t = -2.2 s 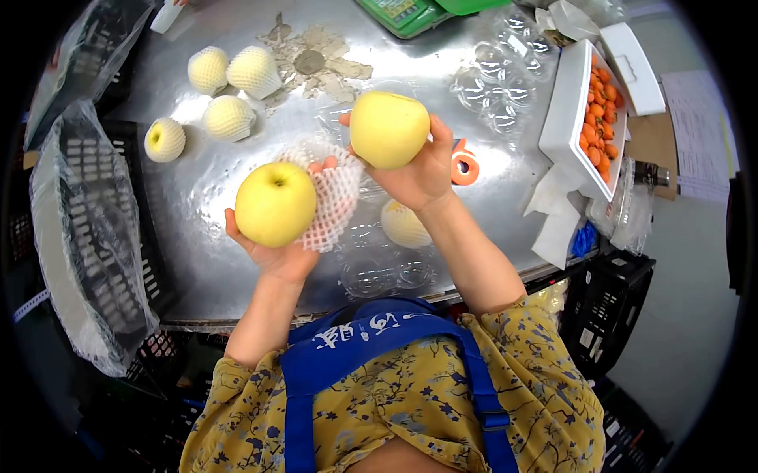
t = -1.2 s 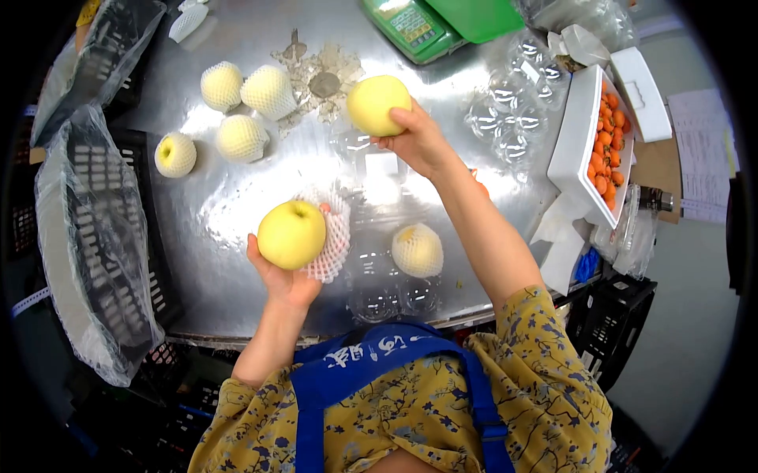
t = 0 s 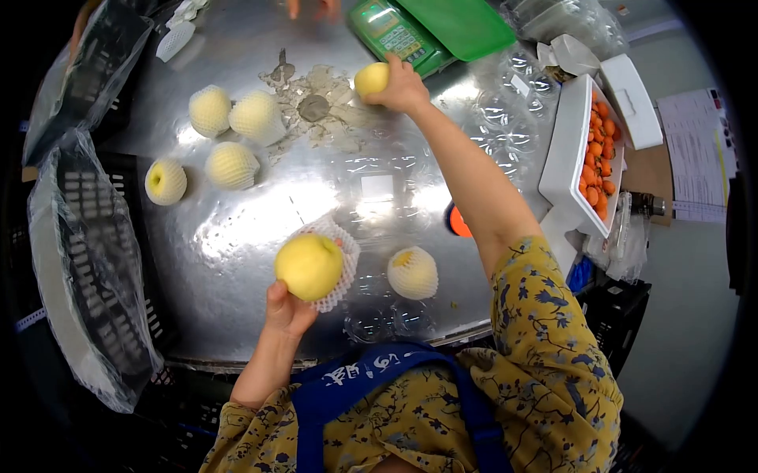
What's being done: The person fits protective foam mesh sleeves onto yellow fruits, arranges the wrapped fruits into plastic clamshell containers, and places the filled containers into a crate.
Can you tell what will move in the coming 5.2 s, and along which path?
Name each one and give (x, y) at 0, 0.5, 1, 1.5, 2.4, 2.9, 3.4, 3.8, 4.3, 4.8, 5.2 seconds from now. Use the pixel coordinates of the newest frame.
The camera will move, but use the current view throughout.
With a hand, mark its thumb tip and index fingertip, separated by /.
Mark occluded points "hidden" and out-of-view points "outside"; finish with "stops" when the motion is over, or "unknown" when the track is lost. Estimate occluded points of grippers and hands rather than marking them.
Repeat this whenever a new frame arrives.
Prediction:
yellow apple: (373, 80) (386, 85) hidden hidden hidden hidden hidden hidden (413, 78) stops
yellow apple: (309, 266) (316, 276) (312, 330) (287, 316) (381, 319) (387, 316) (390, 317) (359, 277) (378, 286) (367, 294) (367, 294)
white foam mesh sleeve: (336, 260) (343, 273) (350, 321) (319, 317) (403, 324) (397, 326) (390, 317) (359, 277) (378, 286) (367, 294) (367, 294)
left hand: (283, 282)/(311, 236) (293, 304)/(321, 246) (292, 349)/(364, 300) (278, 351)/(336, 301) (399, 337)/(389, 307) (392, 340)/(383, 311) (346, 331)/(364, 322) (320, 317)/(324, 305) (334, 317)/(326, 298) (347, 314)/(334, 286) (335, 313)/(327, 298)
right hand: (366, 100)/(391, 59) (389, 106)/(409, 75) (375, 279)/(355, 286) (565, 267)/(562, 253) (417, 328)/(421, 316) (414, 326)/(413, 307) (394, 355)/(397, 309) (358, 304)/(354, 272) (397, 314)/(415, 283) (477, 337)/(488, 329) (514, 314)/(519, 307)

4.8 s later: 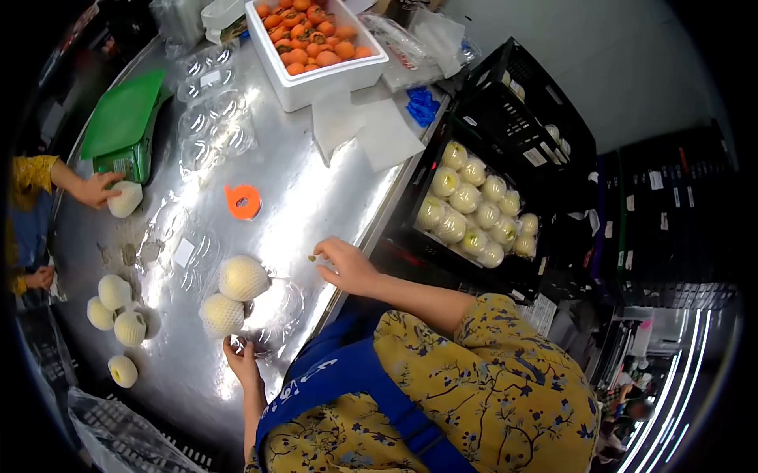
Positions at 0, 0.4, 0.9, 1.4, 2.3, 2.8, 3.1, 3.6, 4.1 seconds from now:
left hand: (250, 343)/(229, 334) (250, 350)/(238, 345) (231, 372)/(240, 366) (252, 371)/(263, 376) (260, 384)/(271, 388) (263, 380)/(271, 385) (264, 374)/(269, 380) (353, 348)/(344, 336) (347, 332)/(348, 319)
right hand: (321, 269)/(320, 254) (348, 213)/(345, 203) (362, 186)/(362, 186) (399, 287)/(403, 298) (332, 255)/(335, 255) (334, 250)/(336, 249) (336, 253)/(336, 250) (393, 313)/(385, 303) (392, 306)/(374, 296)

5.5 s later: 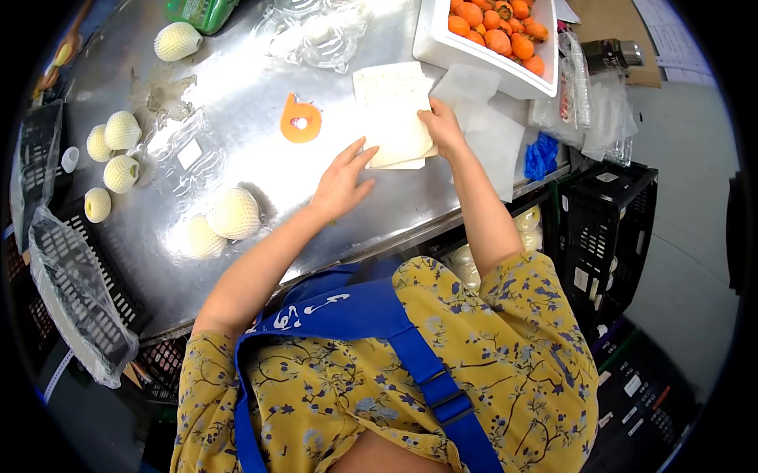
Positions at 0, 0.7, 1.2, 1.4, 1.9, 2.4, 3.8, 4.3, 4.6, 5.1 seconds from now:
yellow apple: (201, 236) (201, 236) (201, 236) (204, 243) (215, 231) stops
white foam mesh sleeve: (201, 236) (201, 236) (201, 236) (204, 243) (215, 231) stops
yellow apple: (121, 174) (121, 174) (121, 174) (121, 174) (121, 174) (121, 174) (203, 280) (201, 300) (199, 287) (226, 282)
white foam mesh sleeve: (121, 174) (121, 174) (121, 174) (121, 174) (121, 174) (121, 174) (197, 271) (228, 278) (222, 293) (206, 271)
pale yellow notepad: (394, 115) (401, 98) stops
left hand: (370, 183)/(376, 148) (323, 213)/(324, 187) (193, 261)/(173, 246) (231, 263)/(190, 233) (229, 249)/(211, 224) (136, 185)/(107, 183) (196, 286)/(188, 255) (169, 319)/(193, 270) (159, 303)/(194, 265) (174, 273)/(196, 252)
right hand: (419, 114)/(412, 102) (307, 79)/(304, 61) (271, 208)/(273, 159) (258, 239)/(235, 194) (242, 229)/(221, 206) (243, 233)/(219, 205) (208, 282)/(192, 251) (213, 254)/(204, 252) (212, 282)/(199, 245) (235, 266)/(216, 258)

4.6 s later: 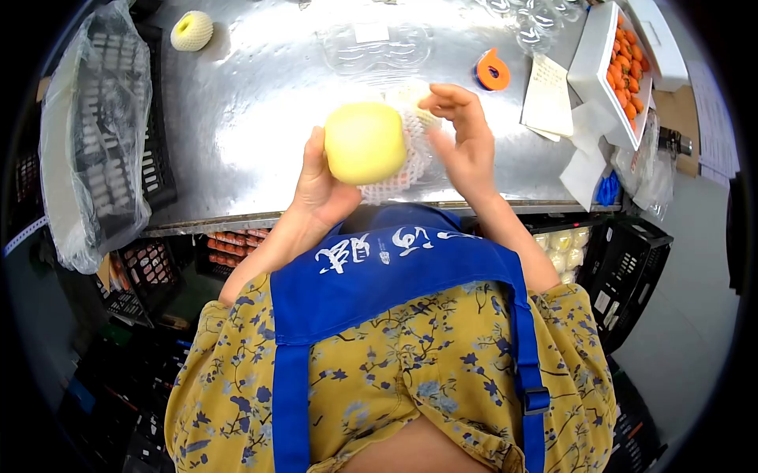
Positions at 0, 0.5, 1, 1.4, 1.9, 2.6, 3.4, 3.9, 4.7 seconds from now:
yellow apple: (365, 142) (443, 138) (385, 145) (346, 130) (360, 172) (337, 151) (365, 171) stops
white foam mesh sleeve: (403, 160) (367, 132) (345, 125) (393, 151) (373, 142) (337, 151) (365, 171) stops
yellow apple: outside outside outside outside outside outside outside outside (342, 36)
white foam mesh sleeve: outside outside outside outside outside outside outside outside (343, 24)
left hand: (313, 125)/(374, 114) (351, 105)/(390, 101) (361, 139)/(398, 113) (293, 111)/(363, 99) (368, 184)/(357, 129) (340, 167)/(309, 129) (306, 105)/(287, 78) outside (340, 62)/(289, 16)
right hand: (415, 137)/(434, 89) (504, 124)/(435, 115) (447, 103)/(423, 150) (421, 112)/(391, 120) (407, 153)/(417, 149) (376, 204)/(380, 191) (377, 176)/(344, 161) (370, 149)/(358, 107) (365, 44)/(377, 11)

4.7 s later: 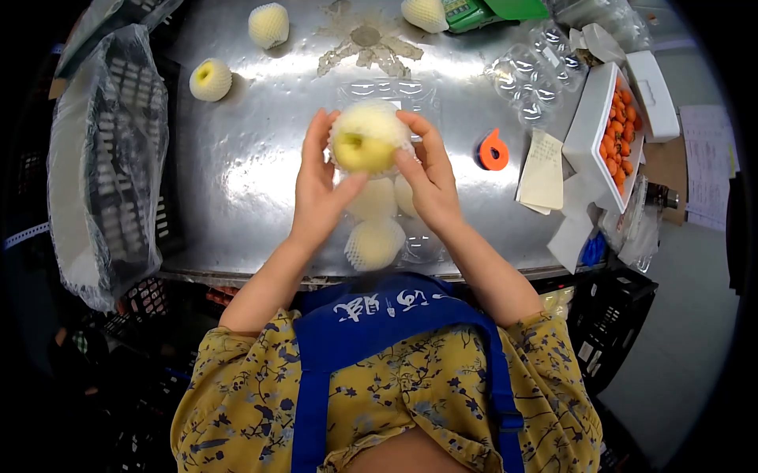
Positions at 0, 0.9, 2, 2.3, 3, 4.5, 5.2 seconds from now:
yellow apple: (368, 140) (358, 261) (413, 244) (406, 248) (353, 230) (424, 244) (439, 230)
white foam mesh sleeve: (370, 127) (359, 253) (358, 230) (344, 212) (396, 240) (424, 244) (439, 230)
clear plastic clamshell container: (393, 189) (393, 189) (393, 189) (393, 189) (393, 189) (393, 189) (404, 211)
left hand: (366, 174)/(319, 111) (363, 270)/(335, 213) (366, 223)/(378, 202) (354, 215)/(364, 190) (298, 210)/(361, 186) (375, 273)/(391, 247) (382, 153)/(380, 136)
right hand: (390, 157)/(402, 116) (390, 247)/(385, 225) (418, 276)/(424, 192) (436, 237)/(398, 196) (463, 176)/(435, 206) (414, 256)/(431, 223) (424, 261)/(447, 224)

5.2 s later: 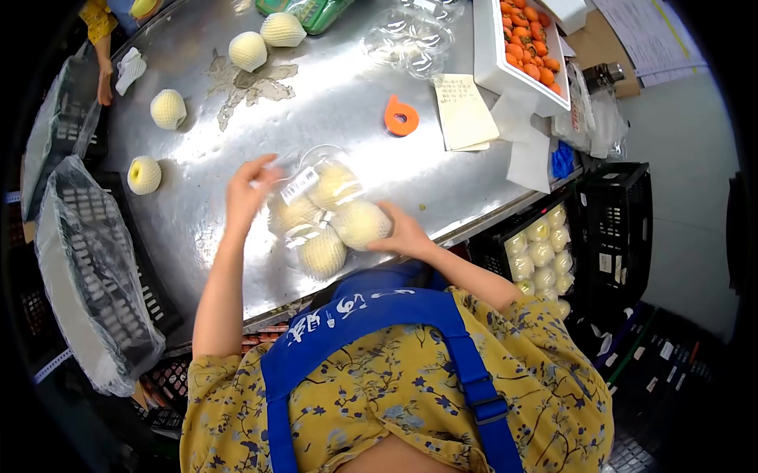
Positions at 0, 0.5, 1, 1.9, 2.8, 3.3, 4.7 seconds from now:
yellow apple: (293, 213) (293, 213) (293, 213) (277, 223) (412, 336) (515, 300) (587, 306)
white foam mesh sleeve: (293, 213) (293, 213) (293, 213) (277, 223) (412, 336) (515, 300) (587, 306)
yellow apple in foam mesh: (334, 186) (334, 186) (334, 186) (298, 177) (430, 286) (544, 250) (614, 301)
yellow apple: (321, 253) (321, 253) (321, 253) (309, 234) (445, 307) (529, 303) (561, 337)
white foam mesh sleeve: (321, 253) (321, 253) (321, 253) (309, 234) (445, 307) (529, 303) (561, 337)
yellow apple: (361, 225) (361, 225) (361, 225) (339, 195) (477, 268) (561, 260) (595, 330)
white foam mesh sleeve: (361, 225) (361, 225) (361, 225) (339, 195) (477, 268) (561, 260) (595, 330)
clear plastic clamshell container: (323, 210) (317, 210) (351, 213) (315, 212) (474, 329) (556, 288) (608, 320)
left hand: (277, 171)/(274, 158) (342, 248)/(337, 194) (342, 243)/(340, 190) (249, 177)/(254, 181) (352, 267)/(363, 242) (487, 222)/(483, 218) (410, 82)/(427, 65)
right hand: (370, 247)/(381, 204) (371, 211)/(362, 203) (362, 198)/(363, 203) (341, 230)/(341, 225) (458, 331)/(464, 326) (554, 283)/(534, 266) (581, 346)/(578, 329)

